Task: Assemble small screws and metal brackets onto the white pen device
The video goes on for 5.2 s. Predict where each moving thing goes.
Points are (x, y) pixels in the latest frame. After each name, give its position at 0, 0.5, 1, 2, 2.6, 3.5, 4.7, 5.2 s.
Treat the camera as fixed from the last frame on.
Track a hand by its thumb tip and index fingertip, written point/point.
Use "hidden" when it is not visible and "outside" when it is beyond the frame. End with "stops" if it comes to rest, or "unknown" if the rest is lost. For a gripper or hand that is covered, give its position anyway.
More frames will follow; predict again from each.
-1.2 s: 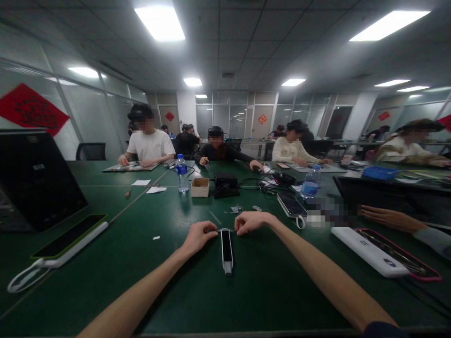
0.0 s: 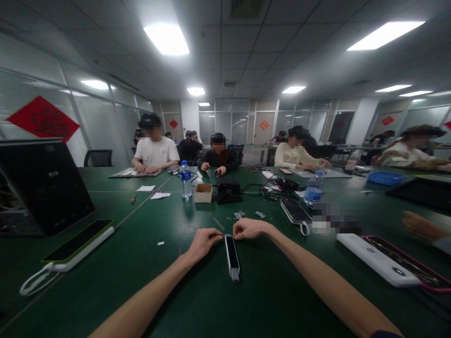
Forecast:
right hand: (237, 239)/(235, 240) (233, 240)/(232, 240) (234, 240)/(233, 239) (233, 240)/(232, 239) (232, 240)/(231, 239) (257, 217)/(256, 217) (246, 225)/(247, 226) (237, 235)/(236, 236)

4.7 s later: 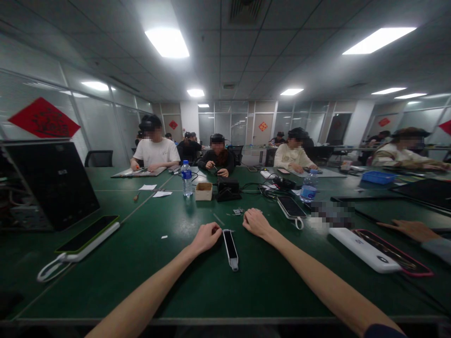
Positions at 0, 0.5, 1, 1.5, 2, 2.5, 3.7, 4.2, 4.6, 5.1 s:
right hand: (245, 220)/(246, 222) (236, 229)/(236, 230) (236, 231)/(235, 232) (233, 232)/(236, 232) (233, 235)/(235, 232) (235, 233)/(234, 232) (234, 232)/(232, 228) (251, 210)/(249, 209) (245, 210)/(242, 209) (246, 210)/(247, 211)

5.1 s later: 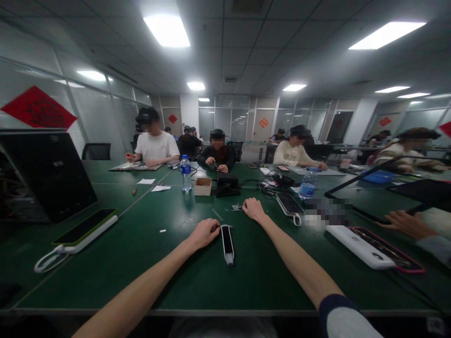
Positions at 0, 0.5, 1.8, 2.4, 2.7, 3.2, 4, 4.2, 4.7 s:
right hand: (244, 205)/(245, 207) (246, 204)/(246, 205) (242, 214)/(245, 212) (235, 227)/(235, 225) (234, 228)/(231, 226) (233, 229)/(232, 227) (235, 222)/(234, 221) (251, 209)/(246, 205) (255, 210)/(253, 208)

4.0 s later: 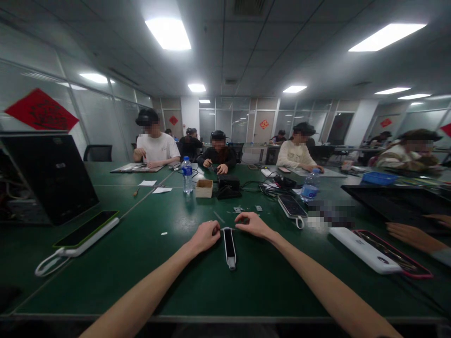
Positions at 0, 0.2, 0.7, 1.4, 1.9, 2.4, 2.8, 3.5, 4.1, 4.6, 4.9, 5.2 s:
right hand: (237, 224)/(236, 223) (253, 210)/(247, 207) (256, 212)/(255, 210) (251, 208)/(247, 208) (250, 217)/(253, 215) (244, 214)/(246, 213) (242, 223)/(241, 223) (234, 227)/(232, 225) (232, 229)/(232, 226) (232, 228)/(230, 225) (238, 215)/(235, 214) (246, 206)/(242, 204)

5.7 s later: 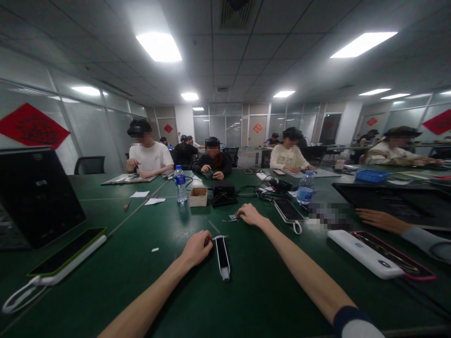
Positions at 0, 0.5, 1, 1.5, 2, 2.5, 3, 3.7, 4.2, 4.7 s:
left hand: (210, 241)/(212, 242) (210, 241)/(212, 242) (209, 241)/(212, 242) (209, 242)/(212, 243) (209, 242)/(212, 243) (209, 242)/(212, 242) (213, 232)/(214, 230) (214, 238)/(212, 236) (211, 240)/(212, 239) (213, 241)/(213, 240)
right hand: (241, 215)/(238, 216) (242, 216)/(237, 216) (242, 216)/(241, 217) (242, 221)/(244, 222) (241, 220)/(246, 223) (240, 218)/(245, 223) (216, 232)/(215, 232) (214, 233)/(219, 230) (233, 237)/(230, 236) (230, 238)/(228, 238)

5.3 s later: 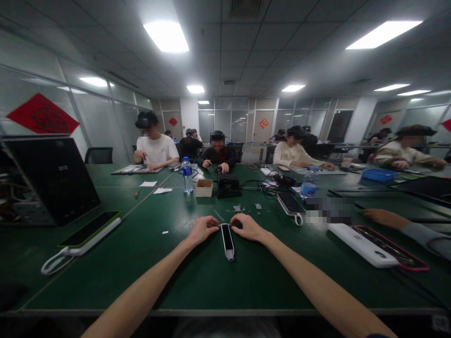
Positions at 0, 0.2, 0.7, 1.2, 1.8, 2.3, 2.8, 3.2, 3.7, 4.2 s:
right hand: (232, 227)/(231, 225) (232, 227)/(230, 226) (231, 227)/(229, 226) (231, 228)/(230, 226) (232, 227)/(231, 226) (239, 212)/(239, 213) unknown

